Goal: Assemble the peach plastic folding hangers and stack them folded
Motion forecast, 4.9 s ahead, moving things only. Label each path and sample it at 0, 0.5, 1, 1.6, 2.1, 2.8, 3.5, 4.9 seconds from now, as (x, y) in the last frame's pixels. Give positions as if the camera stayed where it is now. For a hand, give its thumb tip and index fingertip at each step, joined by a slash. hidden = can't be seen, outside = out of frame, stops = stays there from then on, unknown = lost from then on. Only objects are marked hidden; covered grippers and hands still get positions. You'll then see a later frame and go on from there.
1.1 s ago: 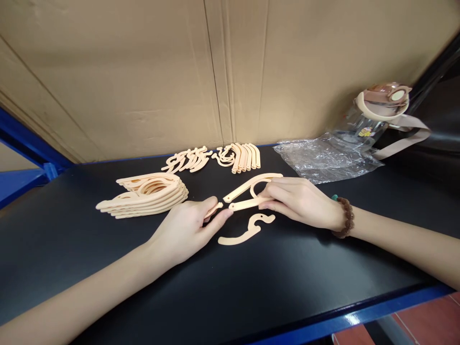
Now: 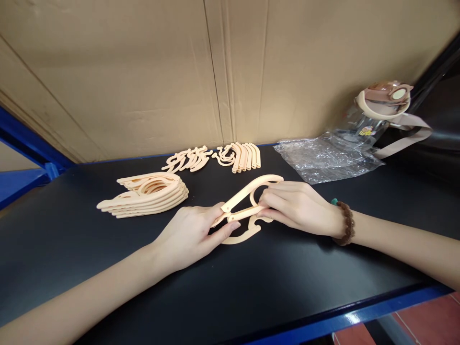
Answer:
peach folding hanger body with hook: (255, 196) (256, 197) (255, 200) (254, 198) (254, 198) (268, 204) (269, 180) (280, 204)
left hand: (236, 222)/(221, 229) (234, 219)/(217, 228) (234, 218)/(214, 232) (231, 212)/(223, 226) (234, 215)/(219, 229) (234, 220)/(227, 231) (224, 206)/(217, 223) (232, 222)/(225, 231)
right hand: (259, 213)/(266, 211) (259, 216)/(267, 214) (260, 218)/(271, 217) (260, 215)/(262, 212) (262, 208)/(254, 205) (262, 206)/(259, 201) (267, 188)/(265, 166) (267, 183)/(270, 180)

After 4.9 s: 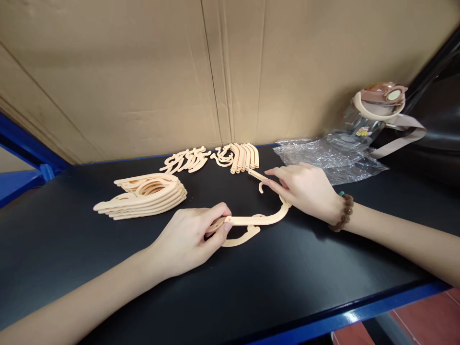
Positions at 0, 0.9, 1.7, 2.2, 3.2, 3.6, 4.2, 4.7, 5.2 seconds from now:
peach folding hanger body with hook: (279, 204) (276, 199) (278, 199) (268, 206) (268, 203) (267, 206) (271, 205) (259, 198) (258, 202)
peach curved hanger end piece: (215, 226) (217, 229) (223, 225) (223, 246) (239, 211) (240, 218) (228, 226) (203, 195) (213, 196)
left hand: (230, 222)/(224, 232) (235, 232)/(209, 243) (232, 229)/(220, 238) (225, 245)/(218, 256) (232, 235)/(236, 229) (230, 236)/(236, 224) (229, 238)/(243, 228) (215, 198)/(224, 193) (218, 194)/(229, 185)
right hand: (265, 183)/(268, 180) (260, 227)/(259, 224) (260, 222)/(261, 218) (260, 236)/(257, 220) (259, 215)/(271, 209) (261, 206)/(269, 208) (259, 205)/(259, 190) (267, 195)/(252, 192) (273, 190)/(254, 189)

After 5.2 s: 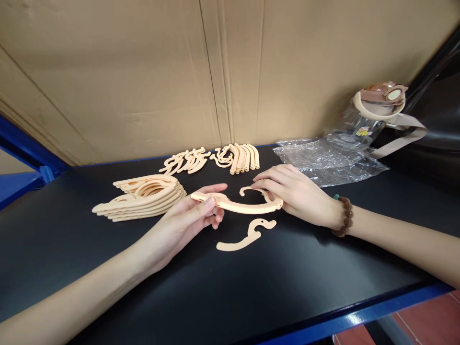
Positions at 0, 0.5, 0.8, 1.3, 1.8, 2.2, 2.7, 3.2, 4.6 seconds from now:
peach folding hanger body with hook: (257, 203) (236, 221) (233, 230) (225, 225) (221, 221) (220, 219) (220, 223) (227, 224) (227, 226)
peach curved hanger end piece: (212, 197) (221, 194) (228, 194) (225, 191) (231, 200) (229, 201) (233, 206) (235, 202) (236, 204)
peach curved hanger end piece: (249, 237) (249, 237) (249, 237) (249, 237) (242, 217) (265, 207) (278, 215) (259, 208) (257, 214)
left hand: (217, 195)/(228, 186) (216, 189)/(222, 185) (228, 202)/(229, 193) (227, 205)/(222, 197) (223, 206)/(226, 197) (220, 206)/(225, 198) (218, 208)/(226, 204) (229, 228)/(243, 218) (233, 236)/(228, 246)
right hand: (272, 191)/(253, 190) (264, 215)/(240, 209) (263, 218)/(236, 209) (259, 231)/(249, 222) (263, 218)/(247, 216) (273, 198)/(252, 207) (263, 203)/(261, 203) (268, 203)/(255, 207) (261, 213)/(262, 214)

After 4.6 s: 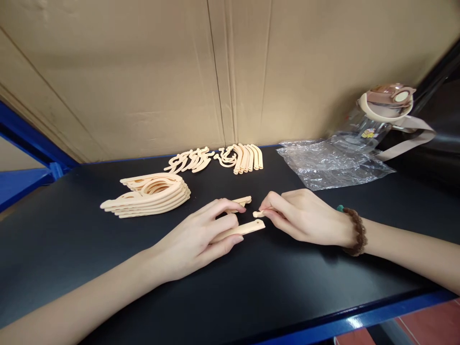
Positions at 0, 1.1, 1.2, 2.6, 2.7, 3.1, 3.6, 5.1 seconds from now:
peach curved hanger end piece: (241, 204) (241, 209) (241, 209) (243, 208) (244, 210) (243, 209) (244, 209) (229, 193)
peach curved hanger end piece: (261, 215) (271, 220) (271, 220) (272, 215) (272, 216) (270, 216) (267, 221) (259, 216)
left hand: (238, 235)/(232, 245) (238, 231)/(242, 232) (237, 231)/(243, 232) (241, 236)/(243, 236) (242, 238)/(244, 237) (241, 235)/(243, 233) (242, 235)/(244, 235) (232, 215)/(234, 207)
right hand: (265, 213)/(266, 215) (262, 223)/(267, 229) (262, 225)/(266, 229) (260, 236)/(266, 222) (259, 234)/(265, 223) (257, 229)/(263, 228) (258, 227)/(270, 232) (278, 222)/(263, 236)

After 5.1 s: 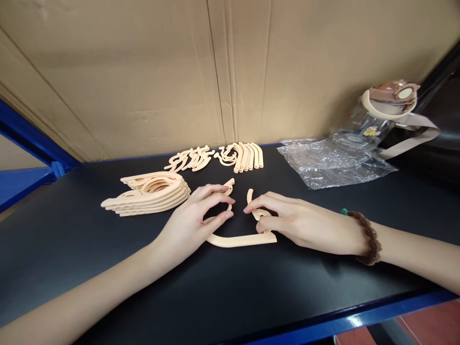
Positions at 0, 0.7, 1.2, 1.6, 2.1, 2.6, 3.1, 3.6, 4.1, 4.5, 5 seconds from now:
peach folding hanger body with hook: (227, 228) (231, 228) (232, 219) (246, 218) (256, 219) (250, 228) (247, 229) (249, 219) (245, 216) (158, 140) (179, 260)
peach curved hanger end piece: (229, 192) (230, 189) (232, 188) (239, 198) (240, 207) (229, 233) (229, 236) (229, 229) (225, 226) (131, 158) (146, 276)
peach curved hanger end piece: (259, 215) (258, 234) (255, 214) (253, 199) (253, 199) (233, 215) (230, 218) (228, 209) (227, 207) (128, 138) (154, 249)
left hand: (232, 213)/(234, 206) (215, 206)/(229, 190) (215, 205)/(233, 192) (224, 212)/(241, 197) (237, 225)/(237, 195) (244, 260)/(238, 202) (244, 260)/(242, 209) (245, 245)/(238, 196) (235, 230)/(234, 190) (151, 157)/(145, 132) (163, 279)/(176, 230)
right hand: (277, 221)/(262, 235) (275, 232)/(266, 247) (270, 242)/(257, 244) (267, 203)/(261, 203) (264, 203)/(263, 205) (267, 262)/(249, 225) (261, 230)/(251, 209) (264, 213)/(275, 218) (267, 200)/(276, 212) (269, 180)/(267, 197) (263, 194)/(263, 203)

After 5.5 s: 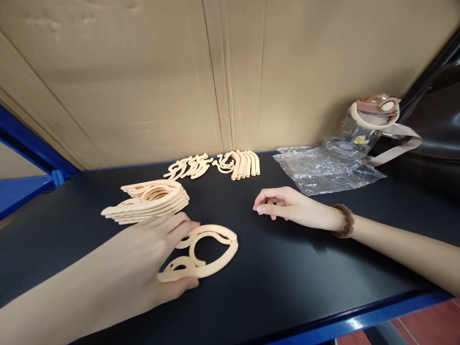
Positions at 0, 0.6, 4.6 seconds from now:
peach folding hanger body with hook: (207, 241) (232, 217) (227, 192)
right hand: (258, 212)/(257, 215) (255, 227)/(245, 214) (258, 226)/(248, 200)

